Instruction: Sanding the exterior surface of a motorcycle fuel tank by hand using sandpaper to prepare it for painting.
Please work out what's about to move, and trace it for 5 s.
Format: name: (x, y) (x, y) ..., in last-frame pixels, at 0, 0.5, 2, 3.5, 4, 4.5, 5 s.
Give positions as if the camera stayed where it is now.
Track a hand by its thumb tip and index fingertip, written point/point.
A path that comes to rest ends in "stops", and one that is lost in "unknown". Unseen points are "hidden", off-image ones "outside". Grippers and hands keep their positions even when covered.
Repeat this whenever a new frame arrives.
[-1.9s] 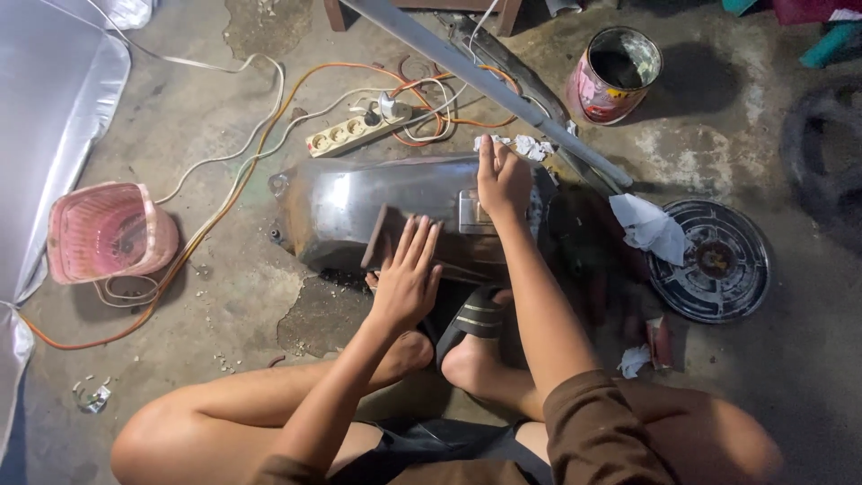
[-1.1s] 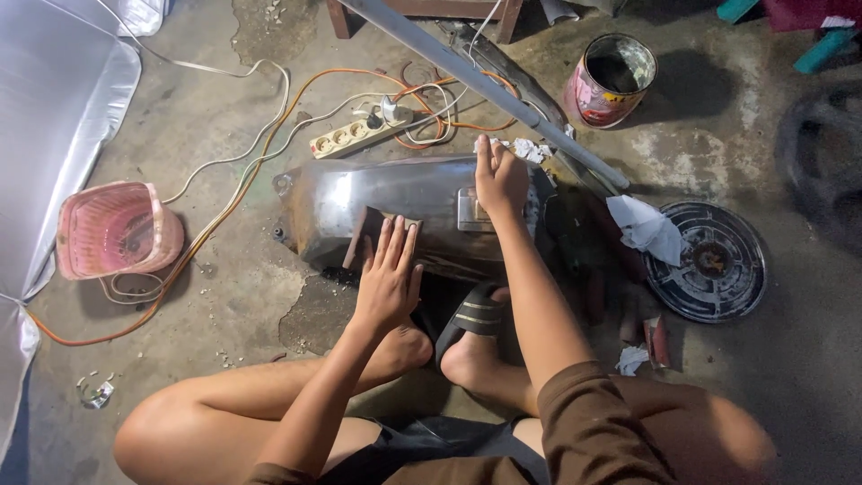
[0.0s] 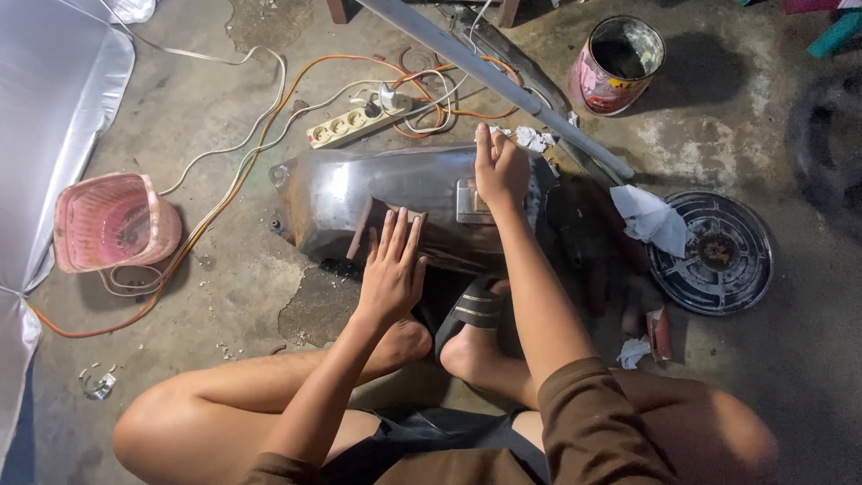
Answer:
brown folded sandpaper: (385, 232) (381, 231) (411, 213) (415, 215) (412, 223) (410, 180) (407, 225)
left hand: (426, 257)/(419, 217) (423, 254)/(415, 214) (482, 251)/(447, 185) (483, 250)/(449, 189) (482, 255)/(447, 198) (481, 211)/(445, 158) (473, 254)/(443, 202)

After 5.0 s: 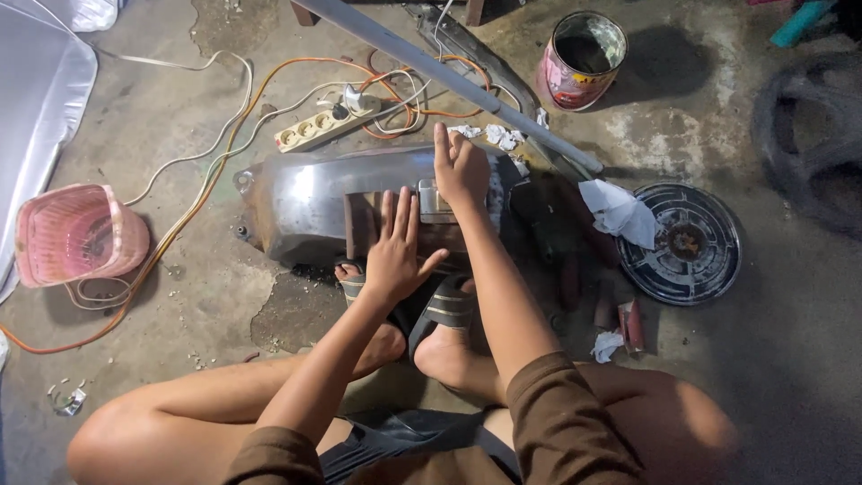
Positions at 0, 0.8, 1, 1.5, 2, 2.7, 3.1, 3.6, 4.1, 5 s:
brown folded sandpaper: (379, 225) (384, 233) (382, 205) (389, 169) (341, 219) (392, 231) (280, 214) (390, 234) (270, 219) (325, 164)
left hand: (446, 252)/(415, 201) (450, 262)/(419, 208) (449, 237)/(416, 182) (458, 219)/(426, 157) (407, 252)/(378, 196) (460, 261)/(424, 207) (343, 218)/(301, 181) (458, 270)/(424, 210) (331, 211)/(281, 180) (393, 179)/(364, 145)

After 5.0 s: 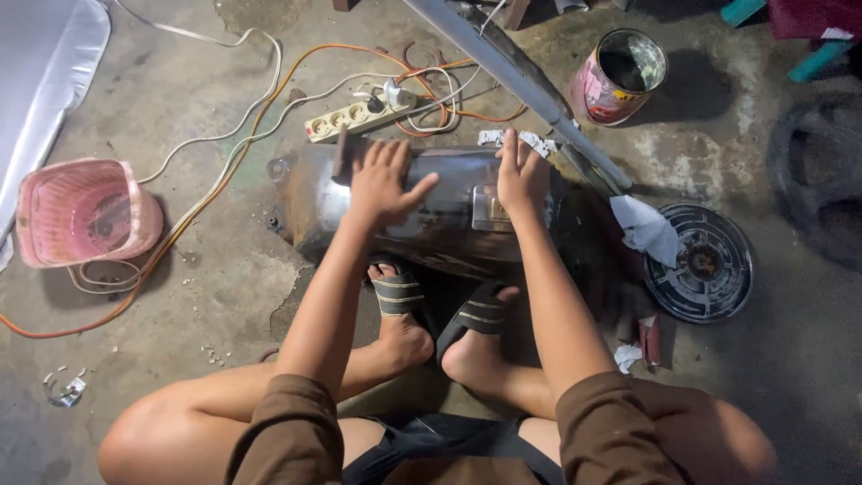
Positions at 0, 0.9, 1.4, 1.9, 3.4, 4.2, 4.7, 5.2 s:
brown folded sandpaper: (366, 159) (303, 202) (425, 208) (331, 191) (340, 178) (426, 198) (297, 209) (427, 229)
left hand: (438, 180)/(405, 142) (364, 191)/(326, 159) (498, 262)/(463, 191) (402, 201)/(367, 155) (416, 192)/(376, 145) (500, 258)/(466, 182) (357, 197)/(317, 165) (497, 278)/(466, 211)

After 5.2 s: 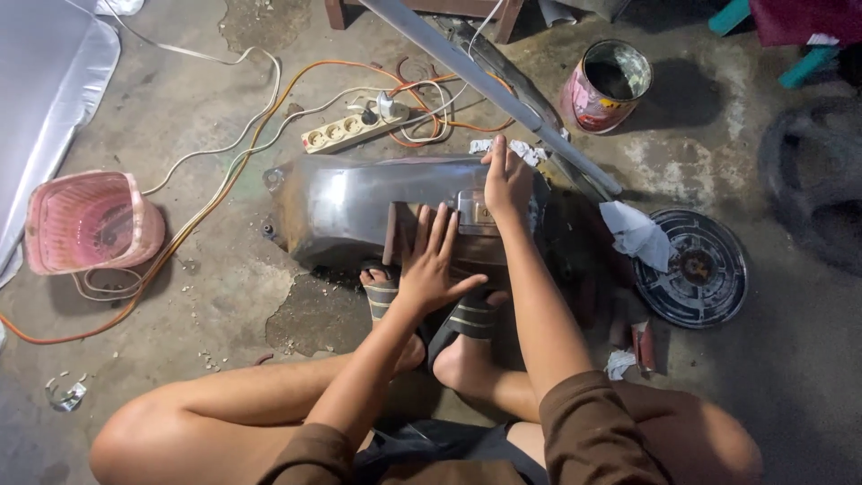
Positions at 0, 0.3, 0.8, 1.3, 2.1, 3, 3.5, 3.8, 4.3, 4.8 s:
brown folded sandpaper: (418, 234) (332, 222) (412, 206) (354, 185) (398, 182) (413, 195) (297, 200) (373, 192) (334, 181) (333, 196)
left hand: (486, 282)/(456, 217) (399, 243)/(361, 191) (485, 258)/(454, 192) (429, 209)/(392, 160) (474, 237)/(439, 170) (486, 253)/(455, 182) (356, 188)/(324, 159) (450, 230)/(411, 168) (409, 198)/(371, 150) (414, 213)/(367, 161)

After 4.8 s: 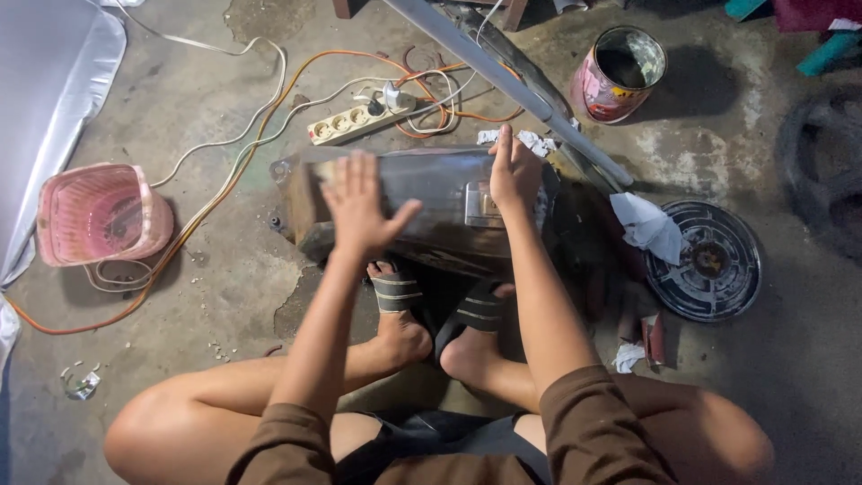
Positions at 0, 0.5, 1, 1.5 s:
brown folded sandpaper: (338, 190) (370, 182) (309, 210) (401, 204)
left hand: (420, 206)/(372, 154) (446, 214)/(407, 156) (386, 206)/(328, 167) (470, 245)/(436, 184)

